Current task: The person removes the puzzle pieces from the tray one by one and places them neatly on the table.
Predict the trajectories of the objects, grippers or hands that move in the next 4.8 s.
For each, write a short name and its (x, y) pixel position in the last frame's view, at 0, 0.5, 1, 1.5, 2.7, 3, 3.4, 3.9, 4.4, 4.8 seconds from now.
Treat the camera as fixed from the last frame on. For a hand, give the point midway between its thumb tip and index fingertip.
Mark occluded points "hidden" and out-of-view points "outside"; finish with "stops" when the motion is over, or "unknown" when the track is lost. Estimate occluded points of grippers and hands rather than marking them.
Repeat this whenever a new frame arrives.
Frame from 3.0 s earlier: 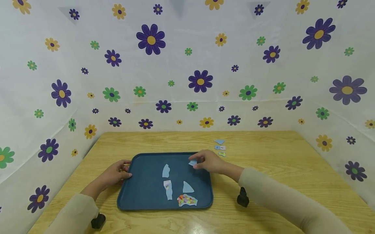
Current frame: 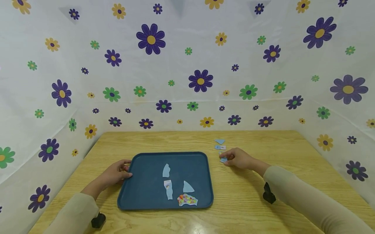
right hand: (222, 159) (222, 159) (222, 158) (222, 156) (201, 166) (196, 170) (192, 177) (189, 183) (189, 186) (189, 188)

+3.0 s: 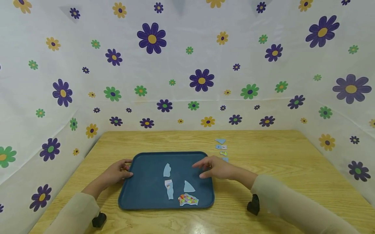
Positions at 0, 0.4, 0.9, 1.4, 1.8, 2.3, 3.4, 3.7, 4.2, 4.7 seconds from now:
triangular light blue puzzle piece: (189, 188) (189, 188) (189, 188) (189, 188) (189, 188) (189, 188) (193, 178) (198, 173) (210, 168) (220, 167)
right hand: (197, 170) (193, 176) (190, 183) (189, 186) (189, 188) (191, 189) (193, 179) (197, 172) (208, 168) (217, 167)

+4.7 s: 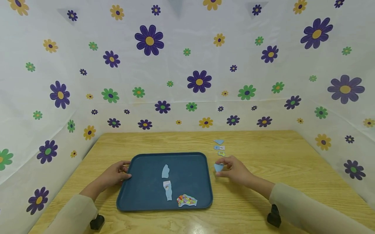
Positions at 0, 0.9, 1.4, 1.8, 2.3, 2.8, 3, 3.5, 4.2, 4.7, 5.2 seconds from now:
right hand: (216, 167) (219, 167) (219, 168) (219, 168) (219, 168) (219, 167) (219, 167) (218, 166) (199, 177) (188, 191) (185, 196)

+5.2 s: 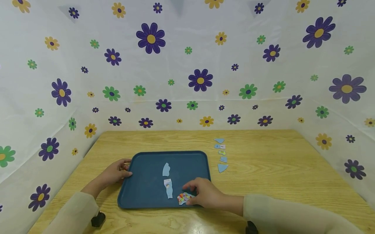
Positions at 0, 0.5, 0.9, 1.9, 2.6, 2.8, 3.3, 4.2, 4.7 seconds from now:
multicolored patterned puzzle piece: (186, 198) (186, 198) (186, 199) (193, 185) (205, 176) (209, 175) (223, 173) (227, 176) (227, 176)
right hand: (185, 194) (185, 195) (186, 195) (193, 182) (204, 174) (208, 173) (221, 171) (227, 174) (227, 174)

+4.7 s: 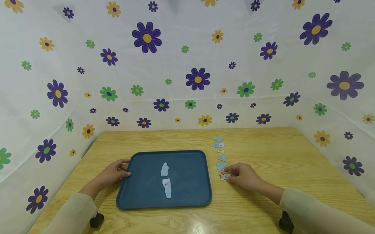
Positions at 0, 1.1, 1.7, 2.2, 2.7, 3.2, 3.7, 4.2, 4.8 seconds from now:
right hand: (225, 173) (226, 174) (221, 169) (203, 167) (183, 164) (172, 164) (166, 166) (165, 169) (165, 170)

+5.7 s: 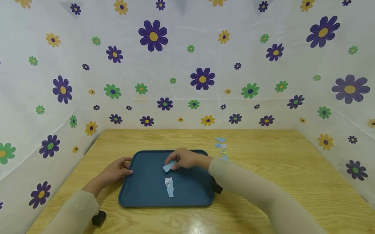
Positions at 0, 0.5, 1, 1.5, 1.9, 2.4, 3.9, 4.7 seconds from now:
elongated light blue puzzle piece: (169, 166) (179, 162) (195, 162) (210, 167) (222, 174) (231, 180) (232, 187) (232, 187)
right hand: (170, 165) (180, 161) (194, 161) (208, 166) (220, 172) (228, 178) (230, 185) (230, 186)

